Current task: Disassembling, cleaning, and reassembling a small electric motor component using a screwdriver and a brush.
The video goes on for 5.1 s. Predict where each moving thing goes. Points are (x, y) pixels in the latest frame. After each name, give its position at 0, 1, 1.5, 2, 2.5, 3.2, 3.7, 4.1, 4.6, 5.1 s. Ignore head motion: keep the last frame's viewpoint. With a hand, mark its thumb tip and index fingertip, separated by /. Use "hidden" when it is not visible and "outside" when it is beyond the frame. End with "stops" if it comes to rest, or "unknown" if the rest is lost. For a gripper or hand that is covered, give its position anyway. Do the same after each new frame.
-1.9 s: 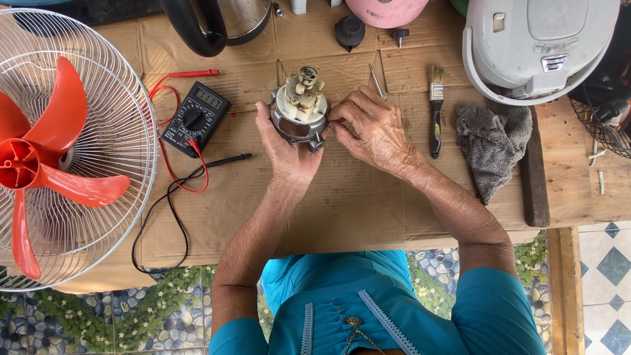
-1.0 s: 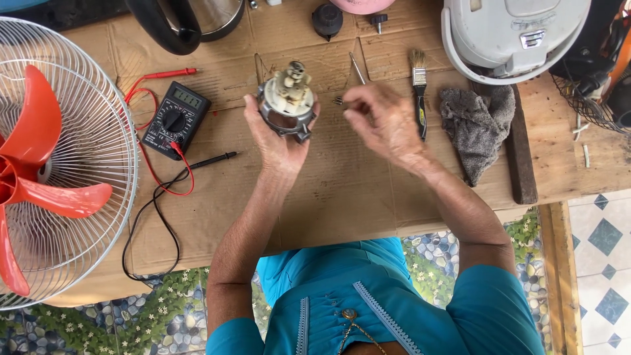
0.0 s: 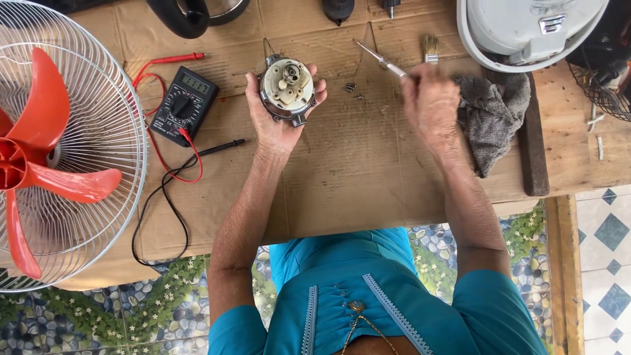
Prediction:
metal motor housing with white plastic gearbox: (287, 88) (276, 64) (282, 60) (286, 56) (288, 53) (302, 44) (308, 46) (306, 47) stops
clear-handled tester screwdriver: (385, 63) (348, 44) (357, 36) (365, 25) (365, 21) (374, 8) (377, 8) (380, 1) outside outside
left hand: (247, 74)/(298, 67) (227, 48)/(286, 37) (230, 45)/(283, 33) (236, 41)/(285, 28) (238, 36)/(286, 25) (252, 23)/(297, 14) (261, 22)/(304, 17) (260, 23)/(313, 19) (255, 23)/(306, 16) (252, 25)/(299, 17)
right hand: (407, 73)/(414, 75) (369, 32)/(375, 14) (373, 28)/(379, 14) (378, 26)/(384, 11) (374, 32)/(388, 11) (368, 41)/(378, 19) (375, 27)/(378, 12) (382, 24)/(379, 7) (389, 18)/outside (381, 21)/outside

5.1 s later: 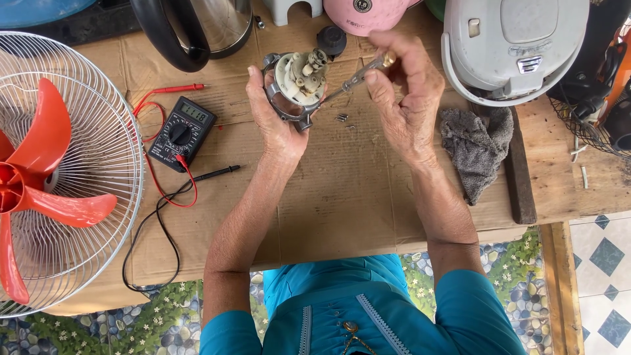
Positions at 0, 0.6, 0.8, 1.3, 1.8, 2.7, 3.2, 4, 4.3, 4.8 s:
metal motor housing with white plastic gearbox: (297, 85) (295, 83) (295, 84) (287, 81) (292, 83) (274, 74) (276, 70) (292, 78) (303, 86) (320, 88)
clear-handled tester screwdriver: (356, 80) (355, 80) (352, 82) (350, 82) (352, 81) (352, 77) (357, 72) (374, 82) (382, 80) (380, 83)
left hand: (250, 67)/(294, 60) (248, 67)/(292, 60) (247, 68)/(288, 60) (243, 66)/(284, 59) (243, 69)/(282, 57) (231, 72)/(285, 61) (233, 70)/(287, 62) (256, 63)/(274, 46) (312, 81)/(294, 63) (348, 105)/(310, 52)
right hand: (367, 71)/(375, 42) (369, 69)/(397, 26) (365, 68)/(375, 48) (361, 74)/(366, 53) (359, 69)/(367, 47) (361, 67)/(376, 40) (377, 54)/(383, 33) (370, 75)/(393, 56) (382, 66)/(396, 58) (378, 69)/(391, 60)

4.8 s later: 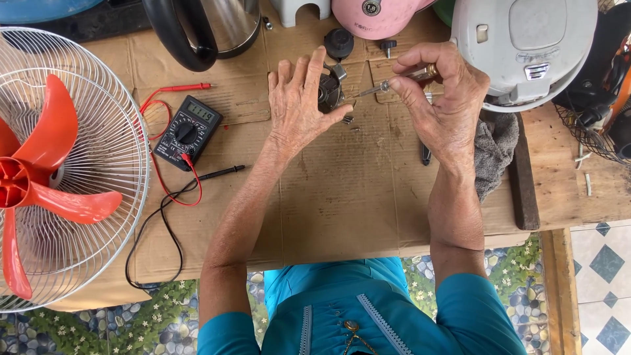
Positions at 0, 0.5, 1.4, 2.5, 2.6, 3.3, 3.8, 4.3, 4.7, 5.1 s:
metal motor housing with white plastic gearbox: (328, 89) (302, 77) (295, 81) (315, 55) (316, 55) (299, 82) (306, 83) (314, 82) stops
clear-handled tester screwdriver: (391, 85) (400, 75) (384, 86) (390, 68) (391, 68) (392, 88) (395, 88) (376, 96) (375, 90) (371, 91)
left hand: (356, 106)/(320, 52) (296, 63)/(274, 39) (249, 63)/(304, 57) (272, 55)/(297, 57) (276, 55)/(300, 59) (252, 62)/(301, 32) (259, 61)/(310, 38) (276, 54)/(319, 51) stops
right hand: (390, 71)/(404, 62) (399, 63)/(420, 53) (391, 76)/(412, 61) (393, 60)/(424, 41) (395, 61)/(424, 44) (406, 86)/(430, 58) (405, 88)/(428, 59) (383, 95)/(390, 69) (381, 85)/(412, 67) (378, 89)/(406, 72)

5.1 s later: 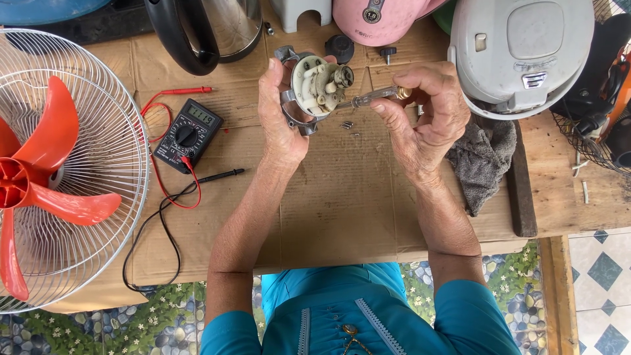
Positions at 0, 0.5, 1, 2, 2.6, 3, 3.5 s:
clear-handled tester screwdriver: (369, 99) (364, 102) (361, 100) (364, 96) (364, 92) (359, 98) (351, 102)
left hand: (272, 61)/(314, 58) (270, 59)/(308, 59) (264, 58)/(298, 59) stops
right hand: (376, 97)/(403, 81) (366, 102)/(391, 79) (375, 101)/(375, 76) (370, 95)/(380, 79) (376, 86)/(390, 66) (367, 95)/(379, 75) (359, 103)/(373, 89)

